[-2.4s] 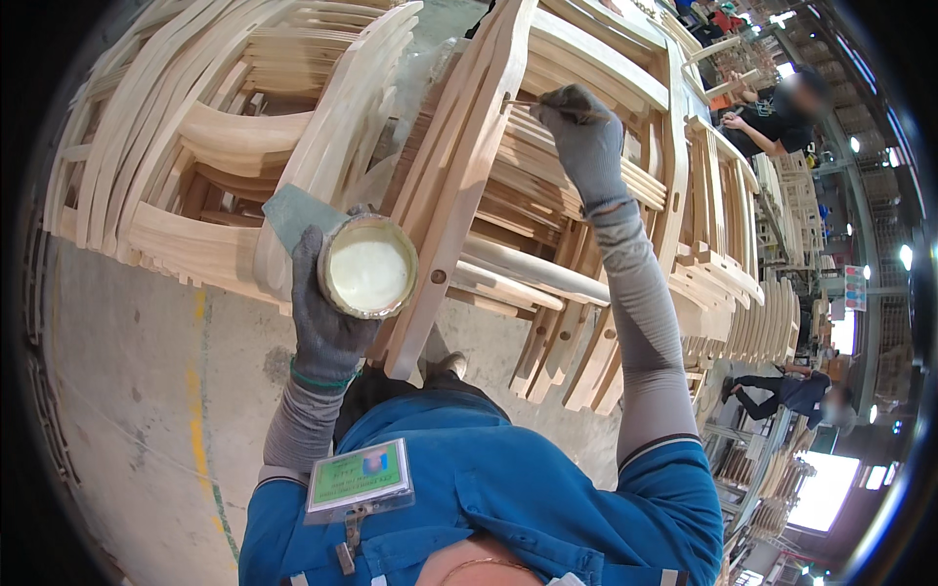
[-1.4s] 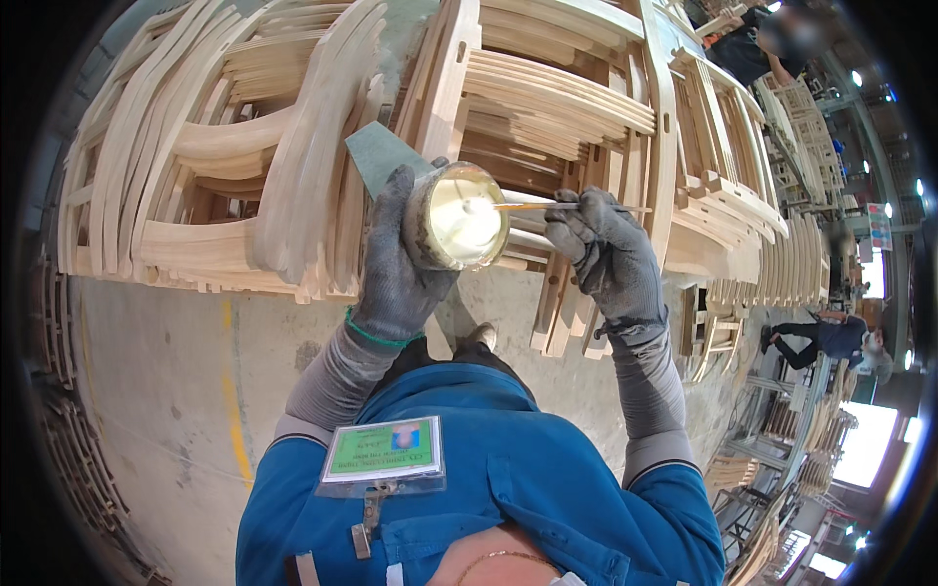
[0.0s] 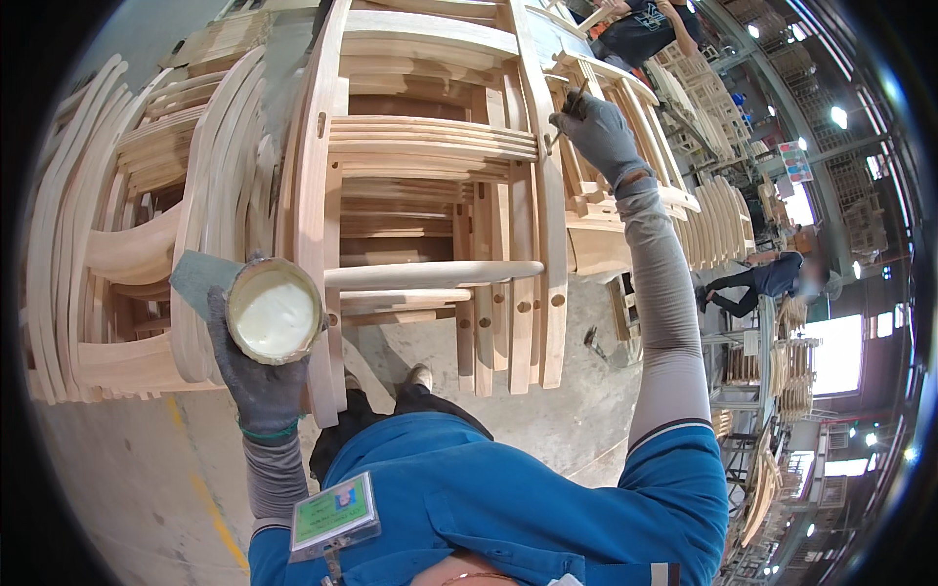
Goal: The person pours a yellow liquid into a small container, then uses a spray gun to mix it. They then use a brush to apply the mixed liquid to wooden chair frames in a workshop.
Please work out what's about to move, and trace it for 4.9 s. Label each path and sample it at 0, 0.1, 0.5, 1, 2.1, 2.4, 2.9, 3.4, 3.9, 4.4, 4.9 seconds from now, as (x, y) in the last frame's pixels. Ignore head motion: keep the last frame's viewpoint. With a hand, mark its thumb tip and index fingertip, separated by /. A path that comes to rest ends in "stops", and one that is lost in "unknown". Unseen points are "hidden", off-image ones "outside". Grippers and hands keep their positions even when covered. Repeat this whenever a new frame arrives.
small round glue cup: (274, 311) (268, 313) (257, 317) (271, 322) (207, 352) (184, 372) (324, 486) (582, 466) (687, 317) (679, 196) (698, 200)
thin wooden glue brush: (570, 110) (565, 106) (577, 162) (612, 153) (566, 132) (594, 191) (691, 392) (689, 456) (701, 430) (742, 285) (738, 213)
flat gray-green scraper: (204, 281) (197, 286) (188, 292) (198, 291) (142, 330) (114, 359) (256, 544) (564, 530) (688, 307) (673, 169) (690, 165)
left hand: (211, 308)/(252, 268) (204, 313)/(242, 272) (202, 323)/(231, 278) (207, 319)/(240, 275) (152, 350)/(193, 303) (133, 373)/(168, 312) (278, 524)/(309, 442) (571, 513)/(603, 434) (690, 312)/(697, 291) (675, 178)/(681, 176) (696, 192)/(691, 181)
right hand: (550, 112)/(562, 108) (548, 111)/(557, 109) (562, 157)/(570, 157) (620, 151)/(620, 145) (558, 131)/(558, 123) (592, 192)/(585, 187) (698, 393)/(696, 390) (693, 456)/(695, 452) (704, 435)/(706, 433) (746, 288)/(746, 285) (728, 212)/(732, 207)

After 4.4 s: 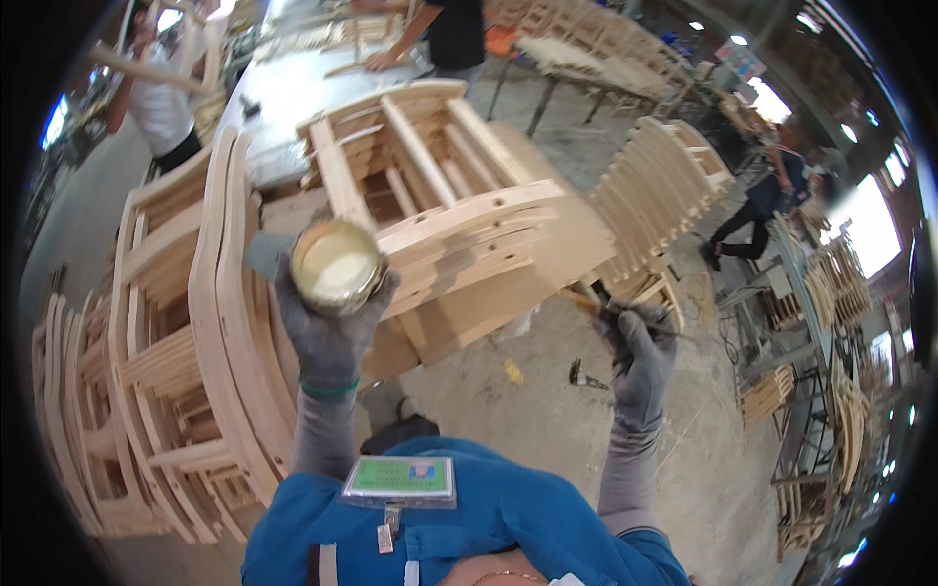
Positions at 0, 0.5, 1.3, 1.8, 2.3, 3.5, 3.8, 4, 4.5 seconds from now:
small round glue cup: (337, 267) (407, 231) (446, 199) (414, 209) (389, 222) (416, 207) (415, 200) (415, 201) (344, 177)
thin wooden glue brush: (623, 314) (504, 196) (531, 202) (544, 157) (513, 157) (509, 162) (495, 159) (470, 155) (439, 73)
flat gray-green scraper: (268, 255) (345, 196) (375, 183) (352, 197) (327, 212) (353, 196) (353, 188) (354, 190) (293, 173)
left hand: (281, 263)/(328, 232) (369, 233)/(392, 205) (392, 191)/(419, 173) (369, 202)/(395, 187) (340, 219)/(368, 198) (370, 203)/(390, 188) (370, 200)/(390, 181) (369, 193)/(399, 180) (301, 177)/(330, 159)
right hand: (634, 315)/(634, 309) (478, 210)/(479, 194) (540, 208)/(545, 193) (539, 151)/(537, 155) (496, 167)/(506, 170) (516, 155)/(515, 147) (490, 162)/(488, 153) (487, 139)/(478, 146) (438, 58)/(430, 65)

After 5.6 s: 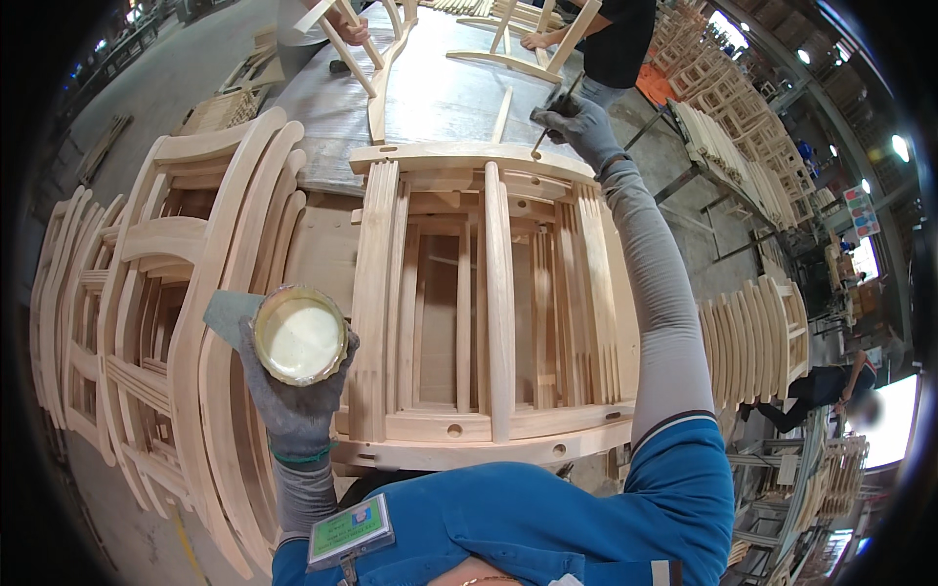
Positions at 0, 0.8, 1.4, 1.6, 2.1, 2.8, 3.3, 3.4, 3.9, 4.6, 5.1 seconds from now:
small round glue cup: (300, 335) (316, 346) (311, 341) (300, 334) (290, 327) (285, 328) (286, 369) (289, 390) (313, 445) (310, 470) (278, 439)
thin wooden glue brush: (558, 111) (406, 319) (388, 247) (434, 118) (430, 98) (410, 96) (364, 335) (371, 401) (406, 427) (417, 477) (460, 463)
flat gray-green scraper: (232, 316) (231, 326) (240, 325) (233, 321) (225, 316) (221, 318) (210, 355) (208, 372) (228, 414) (243, 428) (212, 412)
left hand: (242, 332)/(288, 293) (252, 342)/(290, 302) (255, 331)/(290, 296) (246, 333)/(280, 298) (236, 327)/(269, 294) (233, 330)/(264, 293) (228, 368)/(262, 333) (229, 387)/(265, 349) (245, 433)/(286, 400) (258, 446)/(301, 428) (222, 426)/(265, 404)
right hand: (538, 114)/(545, 119) (393, 342)/(383, 318) (399, 222)/(385, 231) (439, 95)/(442, 103) (408, 95)/(420, 99) (387, 102)/(400, 101) (367, 345)/(361, 315) (367, 417)/(356, 390) (448, 431)/(428, 420) (443, 491)/(438, 476) (473, 462)/(472, 449)

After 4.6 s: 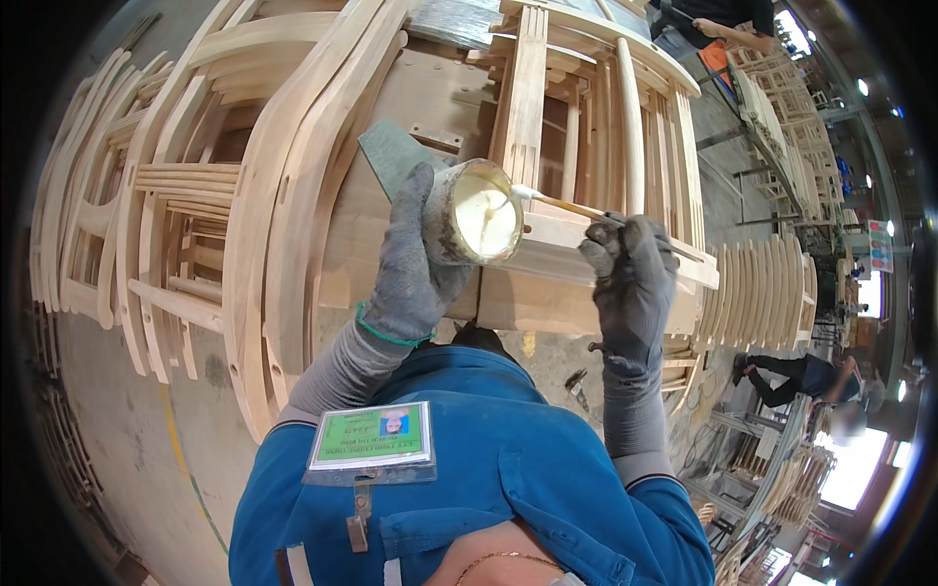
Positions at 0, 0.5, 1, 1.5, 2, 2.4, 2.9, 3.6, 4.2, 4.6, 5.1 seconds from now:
small round glue cup: (473, 214) (420, 190) (391, 185) (380, 194) (403, 200) (411, 208) (474, 304) (392, 535) (300, 523) (149, 387) (129, 342)
thin wooden glue brush: (608, 221) (619, 237) (600, 223) (577, 199) (562, 195) (616, 230) (678, 346) outside outside (249, 469) (248, 404)
flat gray-green scraper: (394, 155) (335, 150) (307, 152) (292, 160) (312, 160) (323, 161) (397, 225) (301, 514) (219, 476) (106, 356) (92, 315)
left hand: (417, 173)/(474, 164) (348, 164)/(411, 150) (321, 166)/(381, 144) (308, 179)/(369, 152) (330, 180)/(391, 159) (334, 181)/(398, 161) (407, 250)/(465, 235) (335, 536)/(369, 494) (234, 497)/(279, 480) (113, 369)/(138, 352) (100, 330)/(118, 314)
right hand: (641, 230)/(629, 221) (638, 231)/(632, 223) (587, 214)/(591, 213) (539, 206)/(559, 206) (525, 206)/(550, 206) (617, 241)/(617, 223) (697, 366)/(698, 347) outside outside (254, 479)/(254, 469) (234, 389)/(244, 390)

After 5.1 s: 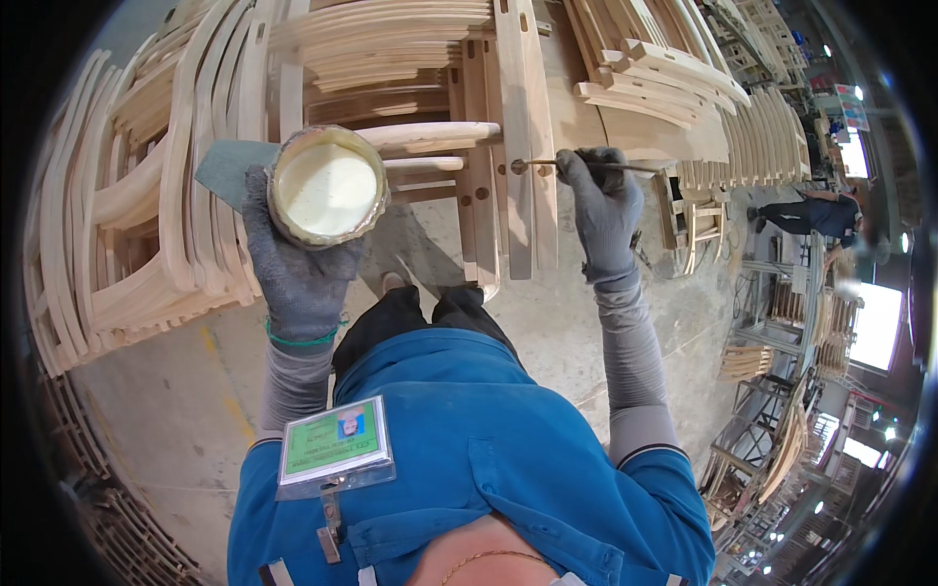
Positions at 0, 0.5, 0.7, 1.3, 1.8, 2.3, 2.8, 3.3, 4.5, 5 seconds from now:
small round glue cup: (328, 186) (331, 180) (328, 183) (320, 200) (228, 251) (202, 296) (207, 324) (204, 326) (248, 210) (236, 234)
thin wooden glue brush: (589, 164) (579, 170) (578, 168) (540, 206) (331, 311) (226, 196) (222, 168) (223, 182) (317, 113) outside
flat gray-green scraper: (233, 171) (231, 167) (227, 170) (212, 188) (158, 292) (159, 337) (171, 373) (167, 377) (179, 229) (176, 264)
left hand: (250, 194)/(305, 147) (255, 188)/(307, 142) (252, 191)/(306, 143) (228, 211)/(281, 153) (183, 290)/(188, 223) (207, 319)/(172, 304) (185, 371)/(183, 326) (183, 369)/(181, 329) (249, 244)/(206, 213) (210, 266)/(212, 230)
right hand: (565, 158)/(571, 161) (548, 160)/(560, 174) (554, 155)/(565, 170) (556, 209)/(569, 183) (394, 368)/(365, 345) (221, 179)/(224, 158) (223, 196)/(226, 185) (223, 207)/(230, 193) (332, 84)/(322, 93) outside

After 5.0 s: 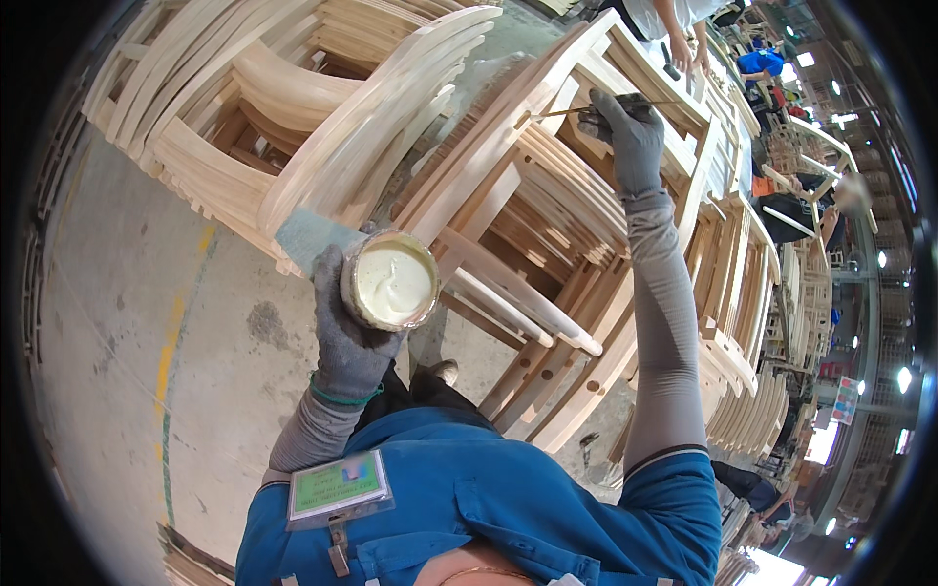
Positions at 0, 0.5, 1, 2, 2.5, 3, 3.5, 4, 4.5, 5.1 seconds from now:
small round glue cup: (391, 281) (376, 276) (370, 276) (508, 292) (507, 283) (483, 269) (469, 266) (475, 271) (467, 275) (495, 308)
thin wooden glue brush: (598, 108) (572, 108) (576, 99) (614, 317) (723, 282) (699, 238) (693, 237) (690, 250) (671, 295) (676, 381)
flat gray-green scraper: (312, 242) (299, 241) (293, 240) (447, 214) (460, 209) (431, 197) (414, 195) (417, 199) (406, 201) (456, 233)
left hand: (353, 287)/(364, 246) (310, 260)/(363, 229) (306, 260)/(356, 228) (459, 245)/(499, 236) (466, 232)/(511, 236) (440, 222)/(486, 222) (420, 223)/(468, 219) (425, 253)/(450, 215) (412, 244)/(448, 220) (458, 258)/(506, 257)
right hand: (600, 95)/(600, 100) (549, 107)/(554, 112) (561, 92)/(562, 96) (645, 317)/(625, 303) (741, 275)/(732, 280) (688, 230)/(696, 227) (677, 233)/(685, 233) (681, 245)/(689, 248) (667, 285)/(674, 285) (669, 374)/(676, 369)

